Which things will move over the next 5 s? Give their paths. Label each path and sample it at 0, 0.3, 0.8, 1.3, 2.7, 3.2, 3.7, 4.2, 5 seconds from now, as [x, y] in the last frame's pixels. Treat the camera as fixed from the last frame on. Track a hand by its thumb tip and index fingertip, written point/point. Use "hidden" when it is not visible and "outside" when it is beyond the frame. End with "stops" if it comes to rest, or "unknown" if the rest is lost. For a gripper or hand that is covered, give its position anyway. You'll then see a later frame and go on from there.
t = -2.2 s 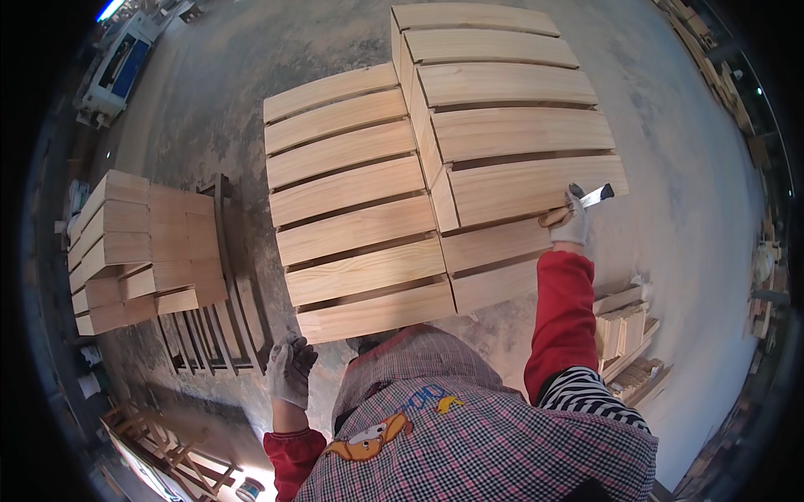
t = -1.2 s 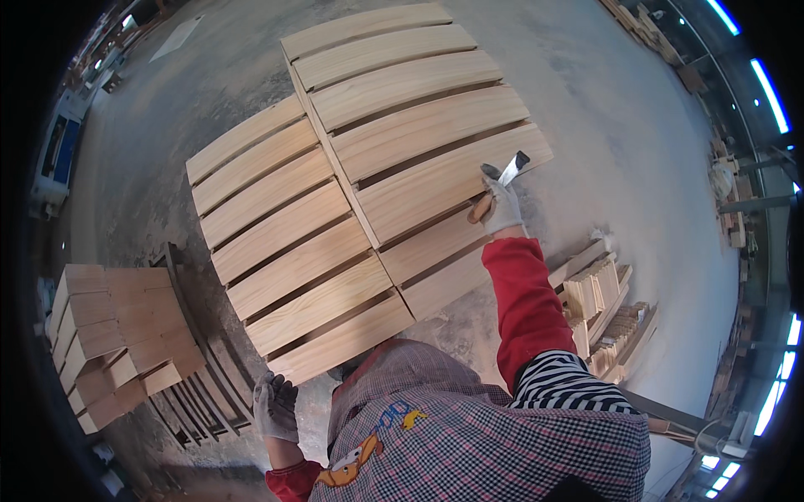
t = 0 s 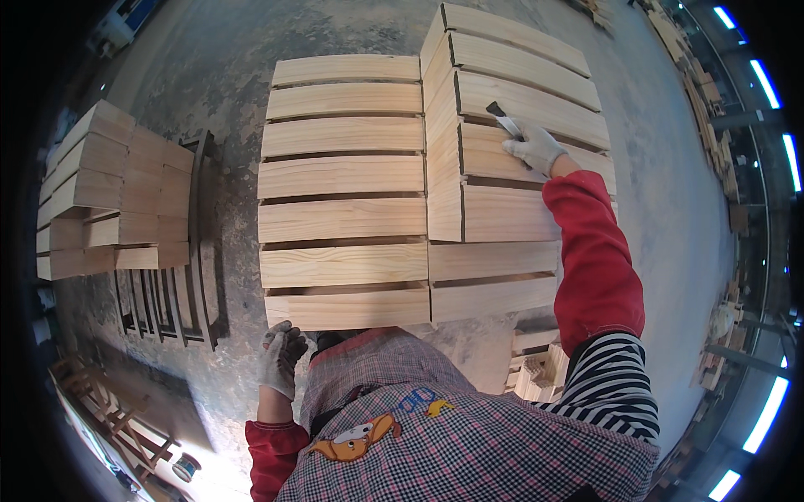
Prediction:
putty knife with wooden handle: [513, 129] [509, 122] [507, 121] [520, 115] [154, 420] [116, 414] [90, 381] [87, 348] [116, 339]
left hand: [278, 333]/[284, 324] [277, 332]/[284, 324] [278, 333]/[284, 323] [282, 347]/[287, 337] [182, 477]/[182, 471] [159, 476]/[160, 474] [80, 407]/[79, 403] [63, 343]/[65, 339] [55, 267]/[50, 250]
right hand: [505, 144]/[500, 130] [500, 139]/[497, 129] [501, 140]/[495, 127] [516, 136]/[510, 121] [159, 429]/[162, 429] [120, 423]/[122, 422] [90, 387]/[92, 385] [85, 352]/[87, 349] [112, 333]/[114, 332]

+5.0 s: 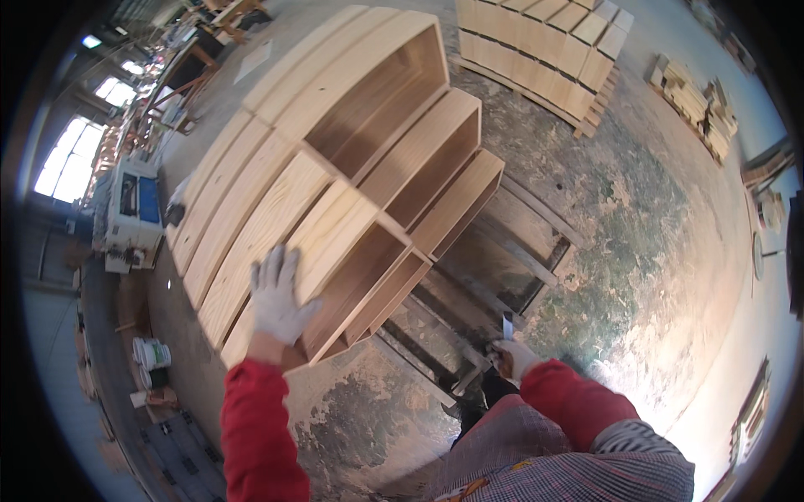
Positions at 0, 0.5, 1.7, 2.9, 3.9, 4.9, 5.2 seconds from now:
putty knife with wooden handle: [507, 336] [465, 216] [623, 390] [128, 336] [135, 315] [247, 340] [208, 363]
open wooden drawer frame: [460, 205] [455, 206] [551, 371] [167, 321] [137, 280] [145, 272] [159, 256]
left hand: [316, 302]/[292, 251] [310, 322]/[280, 271] [334, 372]/[318, 340] [249, 426]/[250, 419] [150, 292]/[148, 274] [149, 290]/[128, 246] [143, 248]/[132, 213]
right hand: [494, 339]/[494, 336] [451, 223]/[450, 218] [596, 388]/[598, 372] [122, 323]/[121, 298] [128, 305]/[140, 280] [235, 346]/[238, 333] [212, 391]/[211, 357]

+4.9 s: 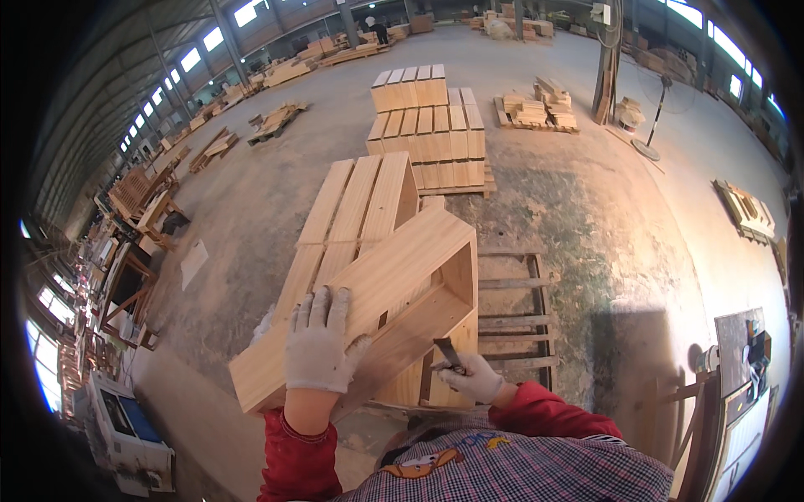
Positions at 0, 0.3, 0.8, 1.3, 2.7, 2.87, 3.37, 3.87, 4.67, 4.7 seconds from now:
putty knife with wooden handle: [452, 358] [503, 275] [473, 228] [469, 230] [463, 229] [465, 224] [463, 227] [463, 224] [486, 292] [490, 293]
open wooden drawer frame: [364, 314] [367, 303] [370, 301] [369, 300] [368, 297] stops
left hand: [364, 339]/[341, 291] [332, 312]/[328, 270] [321, 313]/[322, 271] [319, 314]/[321, 271] [315, 308]/[318, 268] [315, 307]/[319, 267] [314, 308]/[317, 269] [316, 306]/[320, 267] [308, 295]/[314, 261] [307, 294]/[314, 260]
right hand: [443, 374]/[435, 368] [510, 303]/[502, 269] [499, 264]/[479, 228] [491, 263]/[475, 230] [490, 262]/[470, 232] [485, 258]/[469, 224] [490, 257]/[471, 228] [488, 254]/[468, 221] [503, 305]/[488, 284] [506, 308]/[493, 287]

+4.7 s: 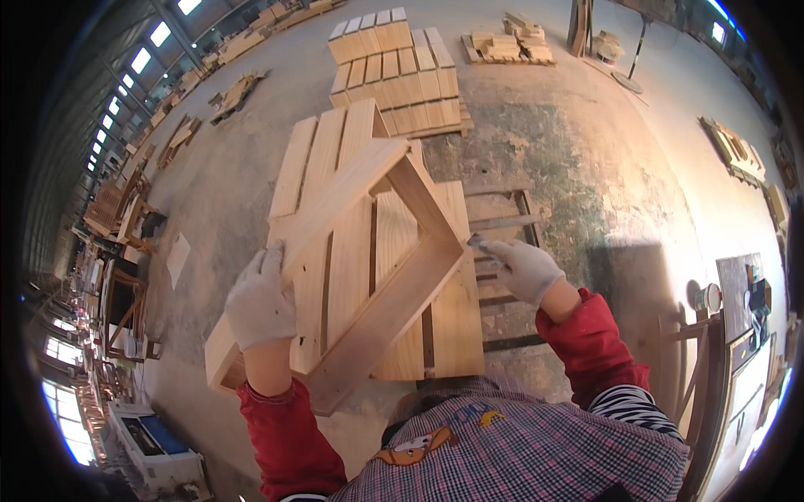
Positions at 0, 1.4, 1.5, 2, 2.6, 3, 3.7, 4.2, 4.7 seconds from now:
putty knife with wooden handle: [482, 245] [474, 257] [474, 258] [473, 260] [477, 250] [476, 249] [489, 283] [485, 337] [405, 431]
open wooden drawer frame: [339, 274] [353, 270] [351, 271] [351, 274] [351, 273] [352, 273] [337, 286] [338, 328] [304, 351]
left hand: [278, 283]/[277, 244] [275, 270]/[268, 236] [274, 270]/[267, 237] [275, 272]/[269, 238] [270, 276]/[268, 238] [271, 279]/[270, 239] [298, 305]/[277, 257] [335, 360]/[325, 293] [304, 360]/[312, 303]
right hand: [503, 261]/[485, 237] [493, 280]/[480, 257] [494, 281]/[480, 258] [494, 282]/[480, 260] [498, 270]/[481, 251] [494, 263]/[479, 247] [508, 282]/[479, 272] [497, 342]/[477, 318] [409, 446]/[406, 411]

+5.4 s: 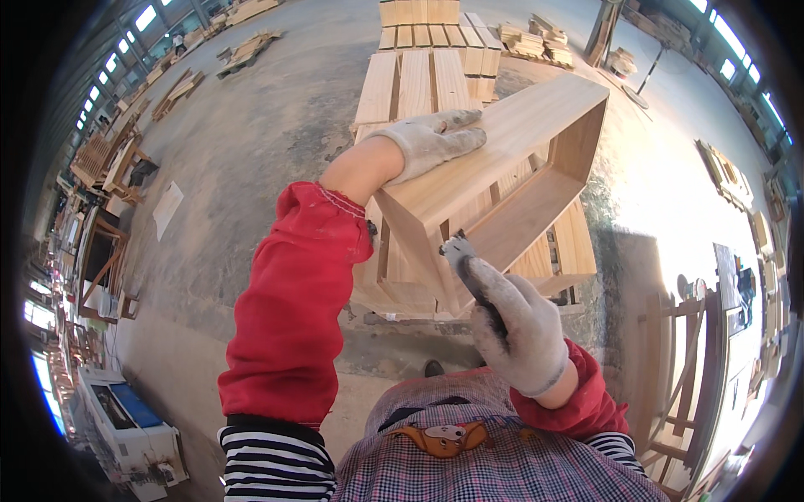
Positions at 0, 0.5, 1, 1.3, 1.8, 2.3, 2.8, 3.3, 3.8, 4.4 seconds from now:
putty knife with wooden handle: [461, 260] [445, 250] [447, 250] [451, 249] [449, 249] [457, 308] [464, 329] [466, 327] [476, 324] [484, 326]
open wooden drawer frame: [496, 188] [500, 184] [499, 183] [500, 183] [498, 183] [494, 192] [484, 201] [486, 200] [492, 187] [513, 207]
left hand: [484, 138]/[473, 120] [490, 140]/[470, 122] [484, 138]/[464, 120] [484, 137]/[466, 123] [486, 139]/[467, 122] [479, 131]/[476, 113] [473, 122]/[464, 114] [469, 123]/[460, 122] [477, 116]/[476, 108] [520, 169]/[502, 133]
right hand: [486, 312]/[476, 259] [467, 302]/[456, 250] [475, 299]/[461, 255] [478, 308]/[465, 253] [483, 298]/[466, 255] [484, 343]/[466, 310] [477, 352]/[471, 326] [478, 347]/[473, 324] [484, 338]/[475, 316] [493, 337]/[484, 318]

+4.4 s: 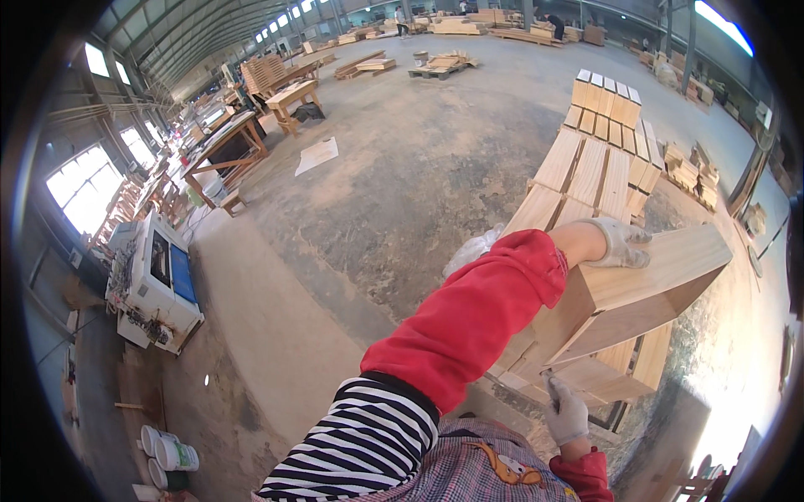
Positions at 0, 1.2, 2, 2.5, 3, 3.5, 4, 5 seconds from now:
putty knife with wooden handle: [551, 389] [590, 437] [572, 457] [580, 452] [631, 417] [643, 395] [636, 351] [635, 349]
open wooden drawer frame: [628, 295] [626, 294] [628, 309] [642, 284] [665, 255] [674, 218] [681, 234] [679, 235]
left hand: [645, 266]/[642, 238] [557, 274]/[566, 250] [574, 424]/[589, 409] [592, 399]/[604, 380] [666, 303]/[663, 291] [684, 227]/[673, 225] [682, 231]/[675, 225] [680, 236]/[673, 227]
right hand: [553, 402]/[556, 383] [586, 450]/[589, 432] [573, 449]/[575, 444] [576, 454]/[586, 437] [631, 435]/[640, 410] [630, 433]/[643, 399] [622, 401]/[647, 356] [620, 395]/[645, 355]

